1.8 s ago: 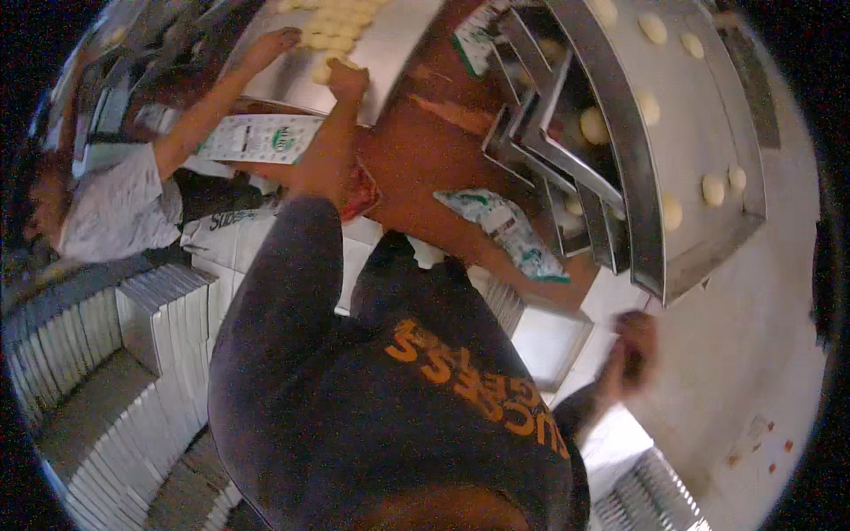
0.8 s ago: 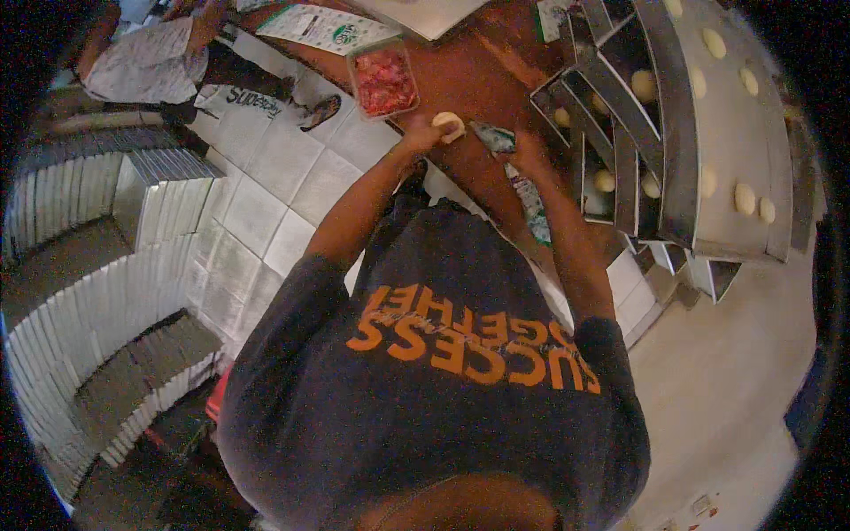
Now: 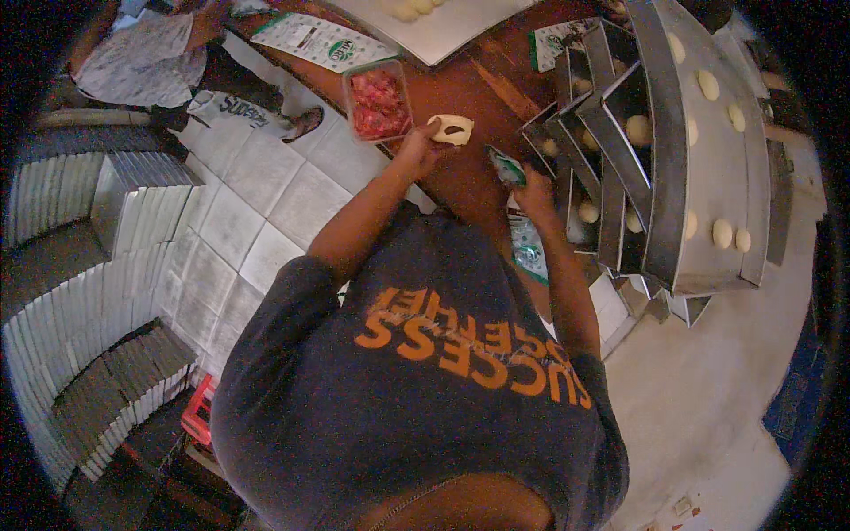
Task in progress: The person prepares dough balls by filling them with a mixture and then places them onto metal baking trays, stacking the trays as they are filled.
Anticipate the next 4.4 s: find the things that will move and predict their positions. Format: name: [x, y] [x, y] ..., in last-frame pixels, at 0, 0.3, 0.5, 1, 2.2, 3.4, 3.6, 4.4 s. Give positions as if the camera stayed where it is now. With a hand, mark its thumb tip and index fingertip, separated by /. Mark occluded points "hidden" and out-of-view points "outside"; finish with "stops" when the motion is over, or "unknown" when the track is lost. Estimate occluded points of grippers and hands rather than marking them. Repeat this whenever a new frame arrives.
green and white filling bag: [521, 212] [562, 254] stops
pale dough ball: [450, 129] [475, 157] [486, 139] [512, 196] [594, 316] [599, 309] [595, 308] [613, 362]
left hand: [438, 120]/[453, 123] [460, 140]/[479, 147] [449, 132]/[485, 136] [503, 182]/[518, 183] [594, 316]/[596, 310] [598, 312]/[602, 302] [593, 311]/[594, 307] [599, 353]/[622, 359]
right hand: [511, 186]/[521, 165] [497, 158]/[497, 151] [498, 157]/[502, 142] [514, 212]/[523, 201] [583, 325]/[596, 324] [594, 323]/[606, 325] [584, 319]/[601, 315] [625, 358]/[629, 346]

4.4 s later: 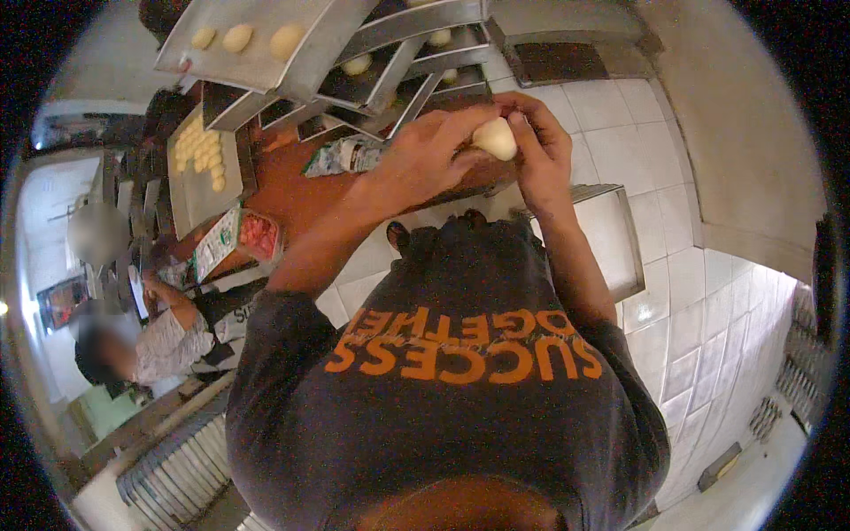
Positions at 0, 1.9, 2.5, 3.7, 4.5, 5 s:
metal baking tray: [600, 246] [600, 246] [582, 223] [752, 101] [168, 37] [149, 86]
left hand: [477, 157]/[490, 123] [298, 202]/[300, 199] [401, 207]/[396, 210] [349, 230]/[352, 229] [297, 276]/[303, 274] [219, 190]/[210, 197]
right hand: [512, 115]/[501, 103] outside [581, 274]/[583, 281] [782, 355]/[782, 318] unknown

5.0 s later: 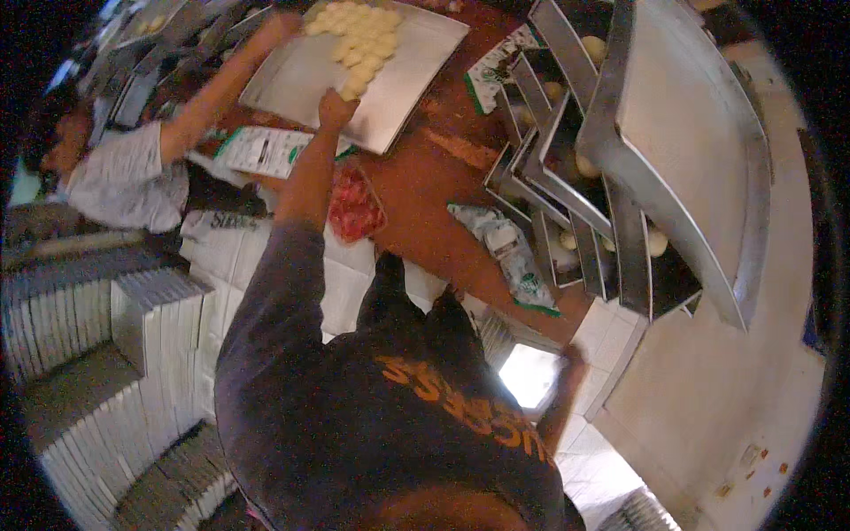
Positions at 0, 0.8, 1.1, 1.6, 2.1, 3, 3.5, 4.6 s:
green and white filling bag: [505, 252] [489, 230] [496, 249] [506, 259] [549, 304] stops
pale dough ball: [347, 94] [447, 252] [424, 214] [447, 216] [460, 248] [587, 352] [599, 358] [596, 329]
left hand: [353, 99]/[335, 92] [440, 259]/[442, 250] [422, 207]/[423, 208] [438, 199]/[455, 201] [433, 235]/[454, 230] [587, 347]/[586, 340] [605, 353]/[602, 347] [599, 327]/[600, 323]
right hand: [579, 350]/[572, 345] [485, 231]/[497, 203] [481, 226]/[488, 200] [494, 233]/[496, 211] [477, 233]/[478, 221] [579, 355]/[589, 349] [592, 361]/[609, 356] [595, 342]/[607, 336]

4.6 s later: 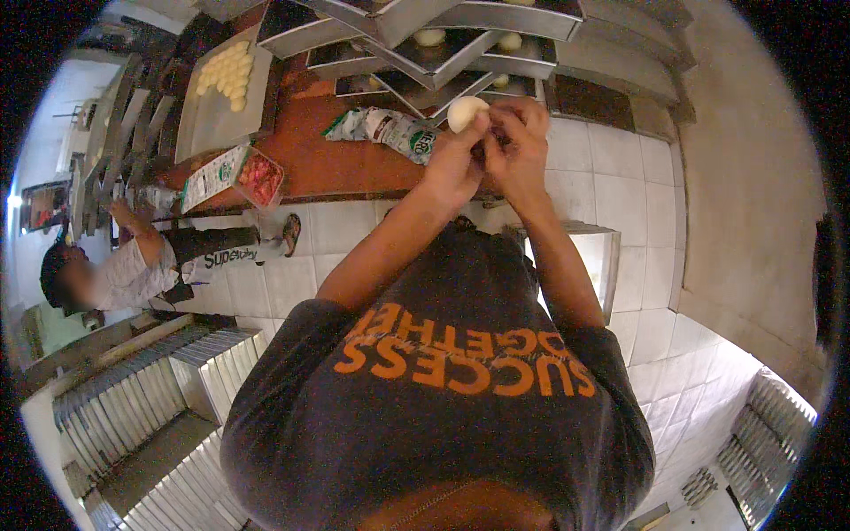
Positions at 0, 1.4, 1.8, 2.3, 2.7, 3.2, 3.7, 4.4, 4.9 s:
pale dough ball: [466, 114] [508, 104] [493, 115] outside outside stops
pale dough ball: hidden hidden [233, 101] [233, 101] [233, 101] [240, 99] [333, 164] [334, 139] [316, 135]
left hand: [476, 113]/[489, 113] [484, 106]/[487, 92] [483, 118]/[458, 68] [298, 161]/[308, 155] [241, 134]/[243, 134] [256, 101]/[245, 104] [338, 181]/[335, 168] [324, 135]/[336, 132] [284, 141]/[305, 129]
right hand: [488, 132]/[490, 113] [534, 93]/[513, 87] [515, 102]/[492, 100] unknown

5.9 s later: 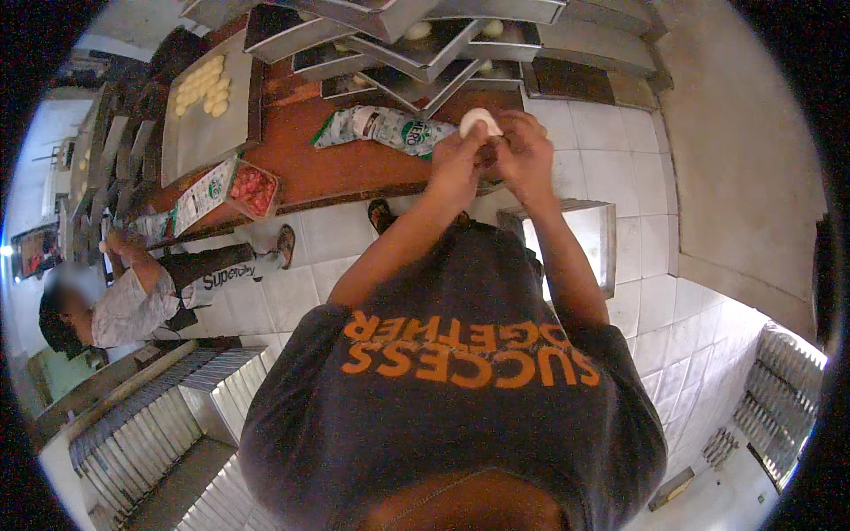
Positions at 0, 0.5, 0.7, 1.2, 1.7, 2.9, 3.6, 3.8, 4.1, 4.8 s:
pale dough ball: [478, 125] [443, 116] [424, 113] [431, 109] [439, 103] [543, 113] outside outside outside outside
pale dough ball: hidden hidden hidden hidden hidden hidden [216, 105] [216, 105] [216, 105] [260, 117]
left hand: [485, 127]/[487, 125] [458, 116]/[467, 111] [436, 112]/[445, 106] [431, 108]/[448, 105] [454, 101]/[455, 95] [537, 118]/[543, 102] [355, 137]/[353, 130] [294, 138]/[292, 132] [233, 128]/[234, 127] [250, 124]/[255, 122]
right hand: [492, 143]/[499, 121] [463, 132]/[462, 112] [445, 126]/[444, 109] [446, 131]/[449, 112] [461, 113]/[461, 97] [565, 108]/[540, 102] outside unknown

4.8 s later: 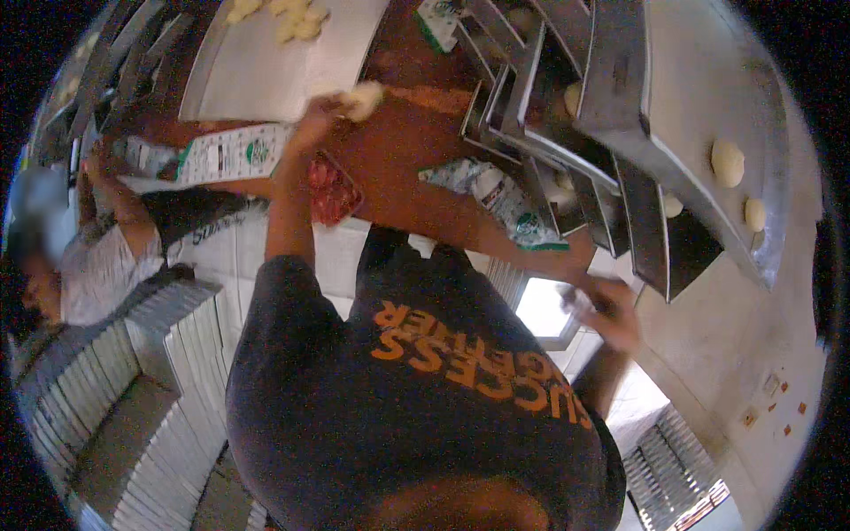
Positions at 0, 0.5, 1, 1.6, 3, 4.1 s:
green and white filling bag: [494, 196] [477, 185] [489, 194] [523, 242] stops
pale dough ball: [361, 100] [427, 203] [412, 174] [436, 203] [638, 317] [641, 310]
left hand: [346, 104]/[349, 100] [429, 209]/[426, 204] [402, 169]/[415, 164] [411, 203]/[431, 186] [645, 326]/[644, 316] [645, 321]/[648, 308]
right hand: [580, 314]/[574, 292] [462, 173]/[465, 136] [464, 180]/[466, 154] [459, 184]/[455, 171] [631, 329]/[644, 328] [638, 323]/[651, 318]

